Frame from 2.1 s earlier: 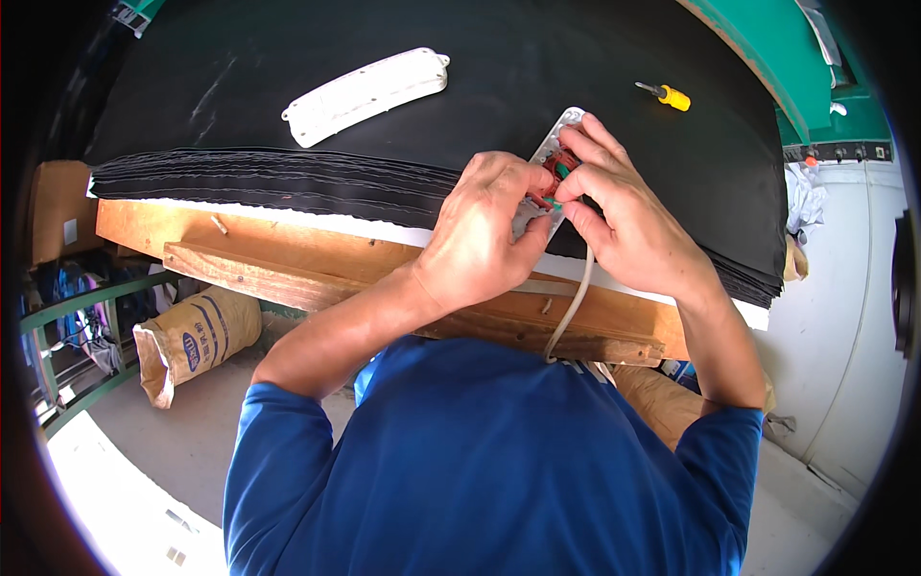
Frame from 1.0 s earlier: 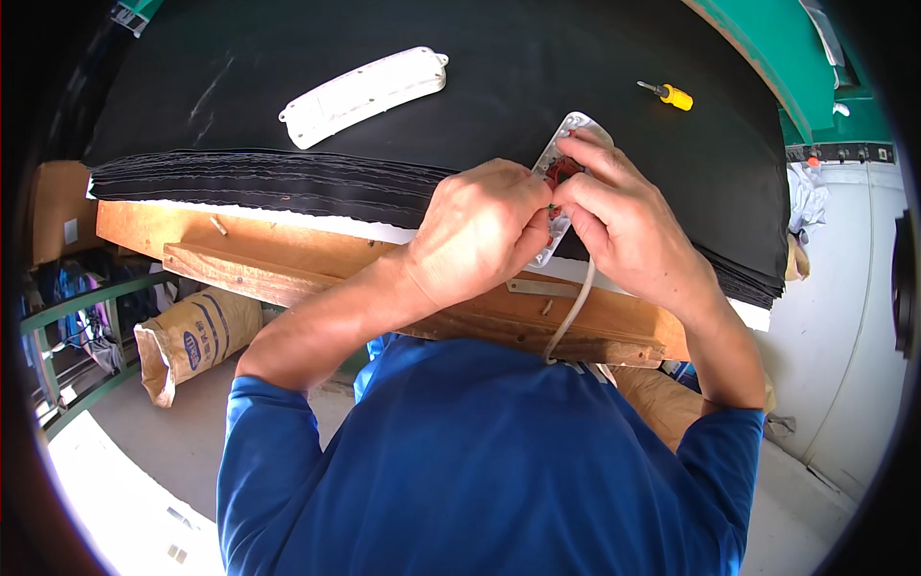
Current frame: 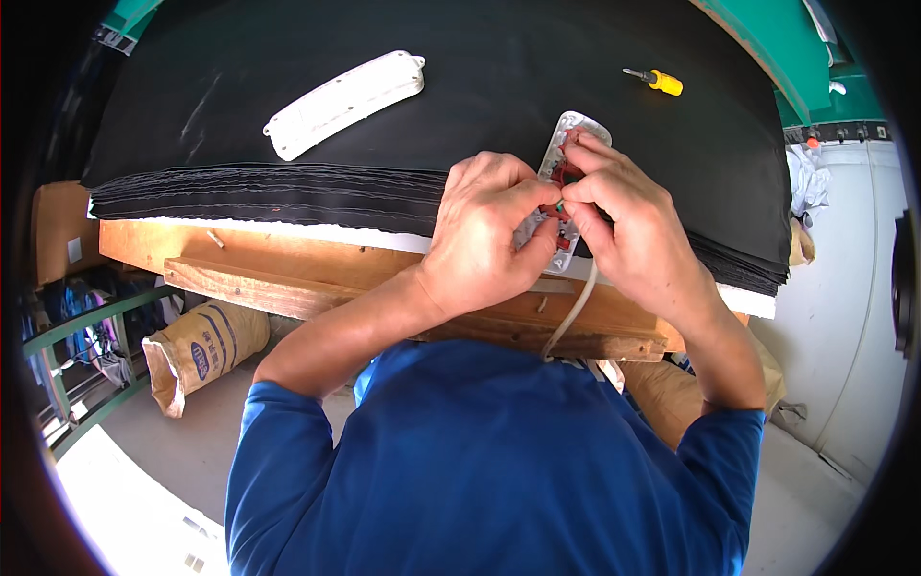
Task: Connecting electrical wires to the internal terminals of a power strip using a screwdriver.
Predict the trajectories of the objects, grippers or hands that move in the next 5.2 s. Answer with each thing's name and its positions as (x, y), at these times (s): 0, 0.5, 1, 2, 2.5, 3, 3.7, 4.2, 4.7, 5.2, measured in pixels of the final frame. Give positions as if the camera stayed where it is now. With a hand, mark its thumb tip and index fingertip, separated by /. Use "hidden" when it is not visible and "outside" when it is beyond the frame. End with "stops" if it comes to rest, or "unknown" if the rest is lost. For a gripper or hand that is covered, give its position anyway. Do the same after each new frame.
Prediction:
white power cord: (583, 302) (590, 305) (590, 305) (591, 305) (591, 307) (592, 306) (573, 292) (534, 286) (550, 288) (524, 278)
left hand: (545, 215)/(555, 201) (556, 219)/(562, 210) (551, 228)/(558, 209) (545, 230)/(552, 216) (550, 214)/(551, 201) (555, 221)/(548, 214) (530, 223)/(555, 187) (527, 222)/(568, 213) (524, 226)/(557, 223) (531, 236)/(557, 229)
right hand: (572, 198)/(582, 195) (581, 213)/(594, 205) (580, 215)/(586, 207) (579, 214)/(587, 211) (575, 211)/(583, 209) (578, 214)/(578, 205) (581, 272)/(587, 242) (557, 256)/(545, 255) (565, 266)/(560, 255) (542, 249)/(532, 259)

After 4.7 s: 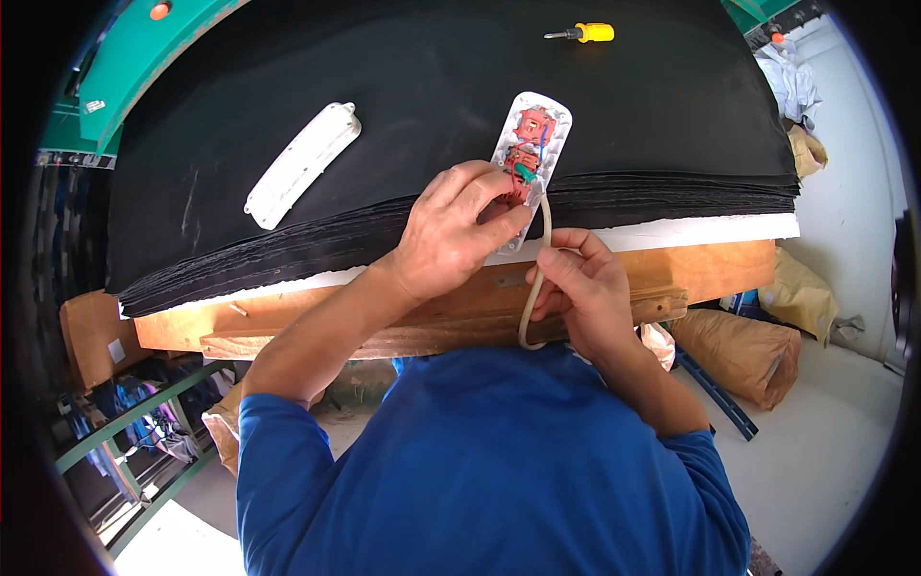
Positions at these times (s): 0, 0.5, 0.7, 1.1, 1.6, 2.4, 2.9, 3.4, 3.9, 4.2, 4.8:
open white power strip body with red terminals: (522, 167) (522, 169) (517, 170) (512, 170) (512, 169) (511, 171) (509, 172) (505, 169) (505, 182) (504, 188) (496, 182)
white power cord: (540, 274) (512, 271) (511, 272) (520, 272) (504, 273) (519, 271) (494, 309) (515, 239) (521, 242) (525, 240) (514, 333)
left hand: (498, 222)/(524, 209) (504, 229)/(524, 215) (509, 222)/(526, 209) (507, 219)/(526, 207) (511, 213)/(519, 206) (511, 212)/(539, 194) (512, 208)/(539, 191) (508, 201)/(535, 181) (516, 165)/(508, 160) (515, 169)/(505, 166) (507, 172)/(504, 157)
right hand: (544, 248)/(543, 238) (517, 239)/(516, 251) (517, 236)/(517, 248) (531, 233)/(526, 243) (528, 227)/(521, 237) (504, 278)/(525, 248) (498, 257)/(502, 233) (507, 255)/(512, 228) (523, 255)/(534, 209) (528, 258)/(540, 208) (525, 270)/(530, 209)

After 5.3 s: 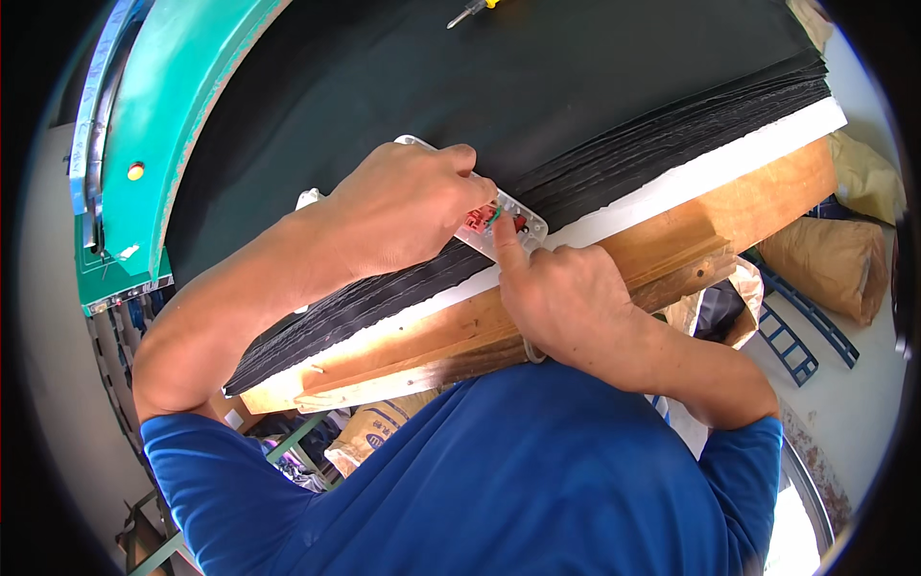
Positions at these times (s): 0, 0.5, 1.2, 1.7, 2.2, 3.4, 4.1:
white power cord: (530, 350) hidden hidden hidden (527, 345) (510, 262) (512, 262)
left hand: (457, 211)/(480, 199) (452, 221)/(479, 196) (450, 214)/(483, 189) (465, 207)/(482, 193) (470, 210)/(487, 200) (471, 205)/(479, 182) (450, 215)/(468, 182)
right hand: (532, 283)/(509, 217) (513, 290)/(507, 226) (511, 269)/(507, 224) (503, 261)/(504, 218) (505, 261)/(511, 208) (498, 271)/(505, 223) (498, 270)/(503, 223)

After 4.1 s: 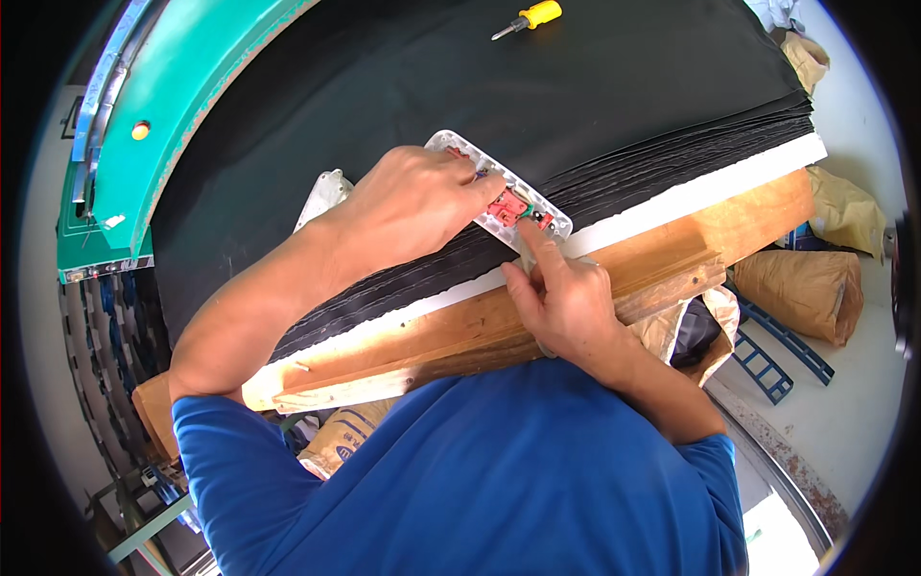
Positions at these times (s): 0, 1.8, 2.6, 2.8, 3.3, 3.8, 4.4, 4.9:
white power cord: (530, 259) (566, 263) (595, 249) (596, 245) (597, 236) (603, 246) (593, 253) (572, 233)
left hand: (474, 210)/(495, 180) (496, 240)/(531, 219) (495, 250)/(528, 227) (496, 252)/(528, 228) (498, 255)/(534, 230) (496, 256)/(539, 229) (532, 233)/(535, 214) (537, 226)/(531, 217)
right hand: (513, 268)/(524, 222) (570, 278)/(570, 266) (565, 237)/(581, 229) (560, 242)/(581, 231) (561, 225)/(578, 228) (574, 231)/(584, 226) (566, 232)/(577, 235) (564, 244)/(569, 236)

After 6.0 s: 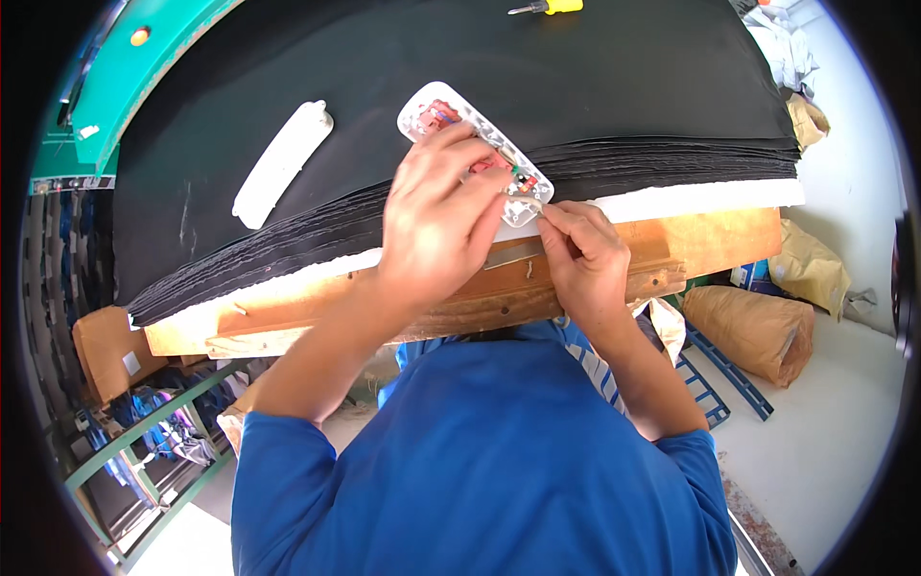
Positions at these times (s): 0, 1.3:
open white power strip body with red terminals: (476, 151) (219, 165)
white power cord: (540, 209) (349, 312)
left hand: (490, 193)/(494, 181) (246, 229)/(265, 217)
right hand: (545, 223)/(546, 208) (570, 220)/(562, 193)

